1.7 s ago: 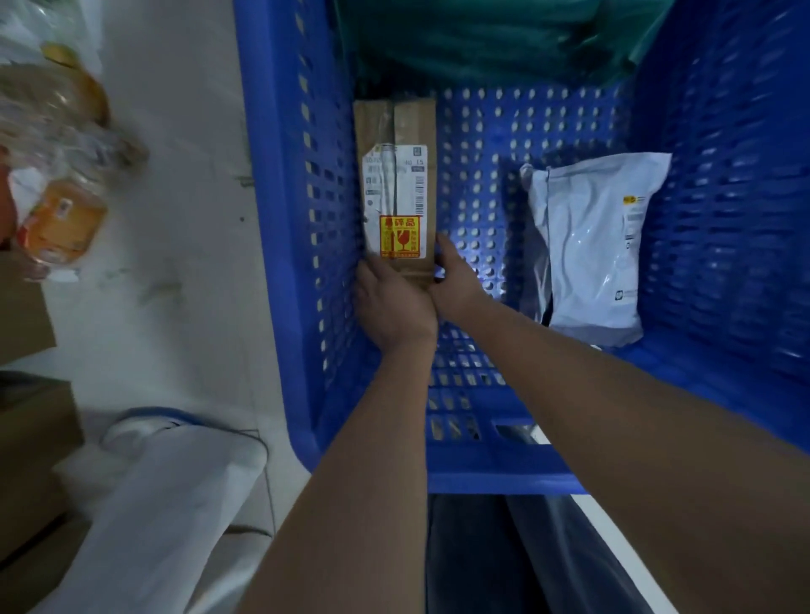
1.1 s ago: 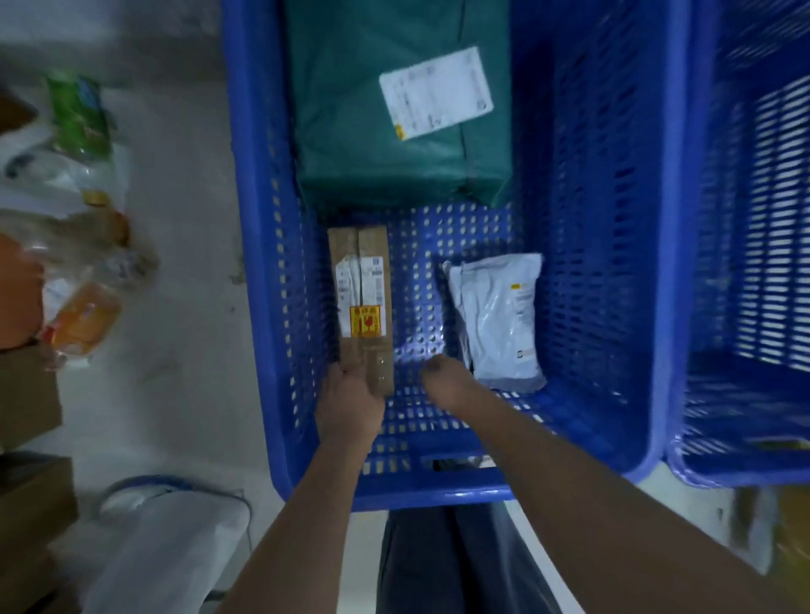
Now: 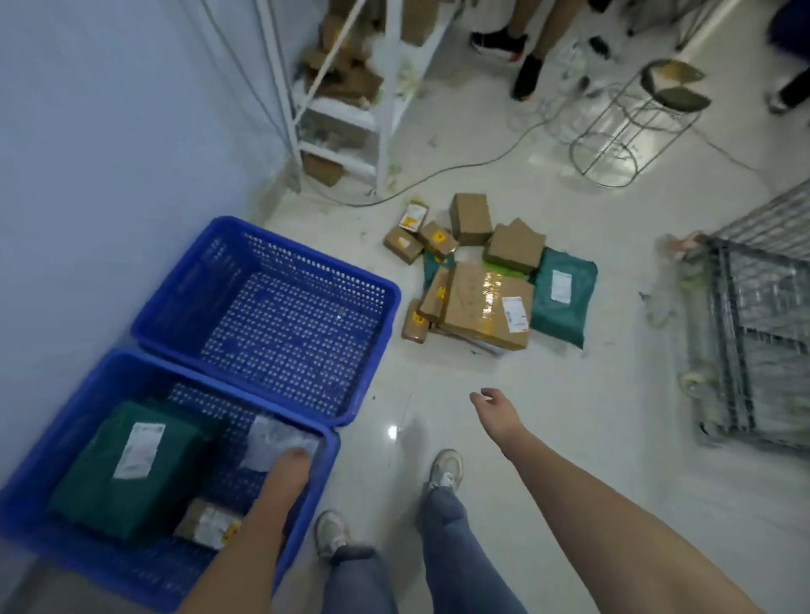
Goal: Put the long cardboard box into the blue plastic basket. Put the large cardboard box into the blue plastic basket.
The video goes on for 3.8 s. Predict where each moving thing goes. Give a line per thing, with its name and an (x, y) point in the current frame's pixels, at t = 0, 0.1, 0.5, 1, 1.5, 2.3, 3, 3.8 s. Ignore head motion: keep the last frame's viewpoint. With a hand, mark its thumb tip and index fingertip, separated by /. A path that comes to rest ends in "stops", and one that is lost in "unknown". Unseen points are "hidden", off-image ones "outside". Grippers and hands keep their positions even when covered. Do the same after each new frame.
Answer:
large cardboard box with yellow tape: (487, 305) (487, 305) (487, 305) (487, 305) (487, 305) (492, 299) (576, 164) (588, 102)
left hand: (302, 459)/(307, 467) (349, 420)/(356, 425) (477, 345)/(486, 351) (478, 289)/(484, 286) (484, 280)/(479, 281) (469, 296)/(447, 301) (528, 159)/(498, 162) (519, 130)/(500, 135)
right hand: (472, 394)/(480, 393) (523, 388)/(526, 391) (633, 378)/(624, 390) (609, 324)/(601, 339) (564, 287)/(561, 297) (528, 312)/(531, 319) (652, 176)/(630, 191) (698, 116)/(669, 137)

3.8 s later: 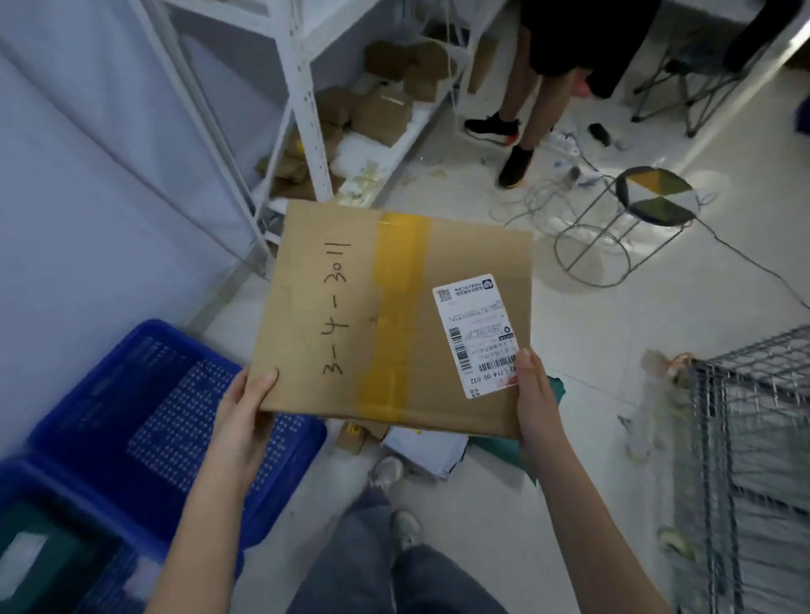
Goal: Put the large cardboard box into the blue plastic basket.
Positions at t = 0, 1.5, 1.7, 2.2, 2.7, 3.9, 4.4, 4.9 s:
large cardboard box with yellow tape: (396, 317) outside outside outside outside outside stops
left hand: (276, 371)/(279, 358) outside outside outside outside outside unknown
right hand: (517, 348)/(513, 346) outside outside outside (36, 558)/(57, 531) (79, 591)/(95, 574) unknown

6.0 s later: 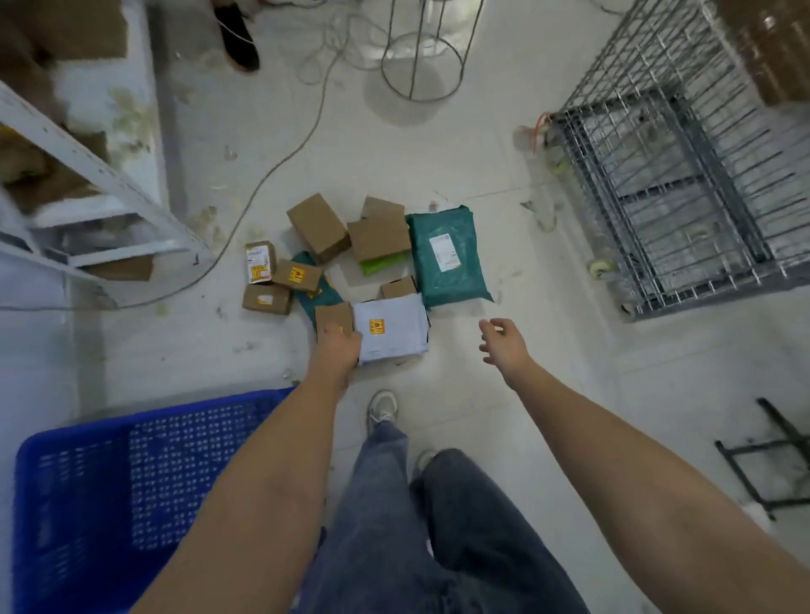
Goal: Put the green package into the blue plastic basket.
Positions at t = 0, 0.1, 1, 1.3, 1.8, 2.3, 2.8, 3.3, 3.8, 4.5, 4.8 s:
large green package with white label: (448, 256) (448, 256) (448, 256) (448, 256) (445, 254) (454, 257) (473, 242) (488, 188) (510, 131) (437, 293) (352, 499)
left hand: (355, 332)/(346, 331) (370, 311)/(361, 311) (473, 226)/(454, 231) (443, 258)/(420, 260) (438, 263)/(422, 267) (438, 259)/(425, 262) (454, 243)/(447, 249) (485, 199)/(465, 199) (371, 172)/(371, 165) (393, 411)/(383, 396) outside
right hand: (482, 322)/(488, 326) (491, 311)/(497, 316) (499, 228)/(504, 237) (474, 250)/(486, 253) (461, 262)/(470, 266) (473, 259)/(472, 270) (501, 248)/(495, 255) (532, 206)/(530, 220) (616, 113)/(587, 120) (499, 188)/(483, 215) (382, 361)/(377, 380)

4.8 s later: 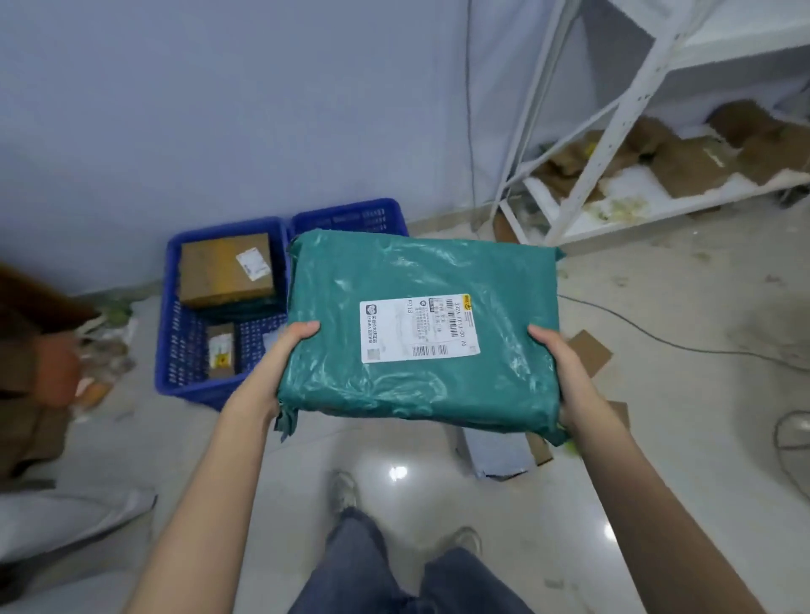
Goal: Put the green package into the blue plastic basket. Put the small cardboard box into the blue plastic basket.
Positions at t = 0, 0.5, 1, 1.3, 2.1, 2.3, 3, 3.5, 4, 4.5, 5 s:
large green package with white label: (423, 329) (245, 288) (200, 250) (186, 241) (234, 271) (239, 264) (233, 276) stops
left hand: (320, 327)/(333, 324) (113, 288)/(135, 291) (75, 247)/(93, 250) (66, 215)/(87, 227) (158, 251)/(159, 256) (169, 251)/(165, 249) (166, 265)/(147, 266) (261, 293)/(259, 287) (389, 329)/(388, 324) (458, 374)/(454, 371) (474, 377)/(467, 359)
right hand: (523, 332)/(504, 336) (292, 267)/(292, 272) (211, 209)/(227, 219) (174, 192)/(201, 205) (216, 243)/(242, 234) (227, 243)/(248, 233) (250, 262)/(263, 251) (325, 306)/(344, 308) (448, 373)/(458, 385) (489, 418)/(491, 431) (485, 393)/(485, 401)

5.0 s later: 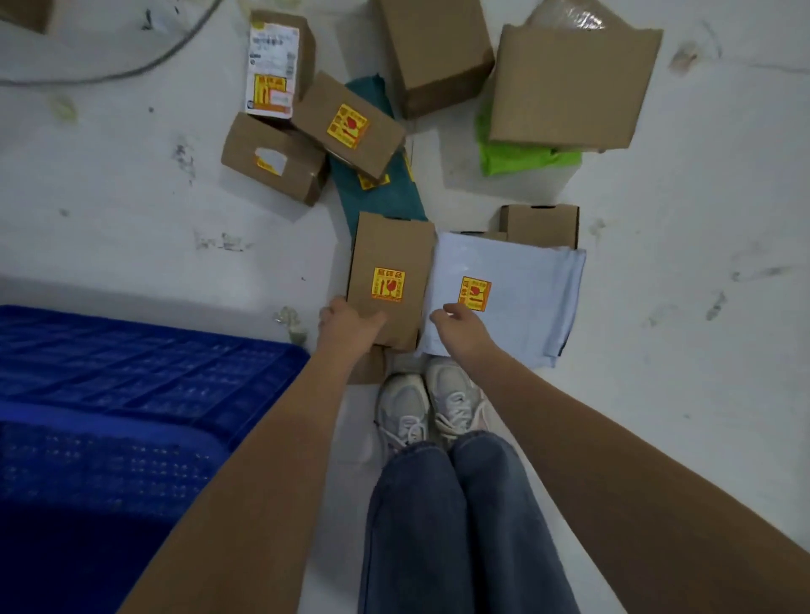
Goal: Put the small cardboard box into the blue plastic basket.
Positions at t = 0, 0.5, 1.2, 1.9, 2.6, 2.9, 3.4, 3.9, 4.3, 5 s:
small cardboard box with fragile stickers: (390, 280) (386, 270) (323, 278) (33, 504) (172, 533) (208, 521) (217, 515) (190, 522) stops
left hand: (386, 310)/(336, 294) (379, 314)/(353, 309) (338, 289)/(302, 277) outside (156, 570)/(171, 554) (224, 538)/(196, 557) (242, 526)/(222, 541) (197, 563)/(188, 543) (96, 560)/(110, 533) (376, 402)/(377, 388)
right hand: (433, 308)/(443, 301) (403, 314)/(417, 301) (336, 370)/(347, 312) (40, 513)/(25, 454) (165, 529)/(170, 498) (212, 506)/(215, 488) (237, 504)/(232, 480) (182, 520)/(194, 484) (105, 531)/(100, 541) (431, 401)/(428, 409)

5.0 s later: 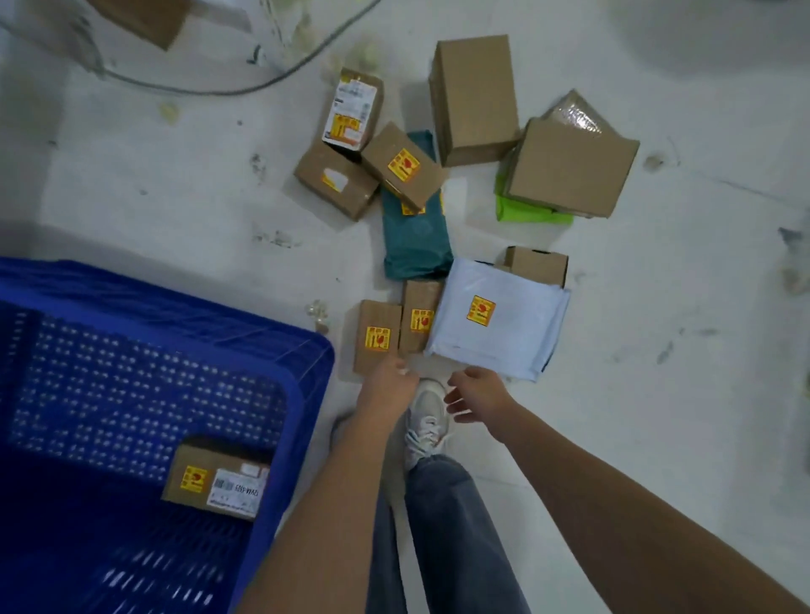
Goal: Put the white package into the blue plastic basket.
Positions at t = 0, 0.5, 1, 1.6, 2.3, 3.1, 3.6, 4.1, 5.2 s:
white package with fragile stickers: (499, 319) (499, 319) (498, 320) (490, 327) (474, 280) outside outside (67, 467) (63, 471)
left hand: (412, 371)/(409, 365) (432, 331)/(418, 317) (462, 331)/(451, 322) (470, 361)/(501, 318) (421, 270)/(416, 271) (37, 463)/(32, 430) outside (105, 486)/(86, 490) (141, 505)/(152, 505)
right hand: (453, 377)/(449, 384) (515, 338)/(539, 346) (510, 336)/(523, 342) (509, 325)/(505, 337) (521, 286)/(516, 289) (153, 299)/(229, 250) (8, 443)/(29, 410) (133, 416)/(131, 393) (123, 418)/(138, 401)

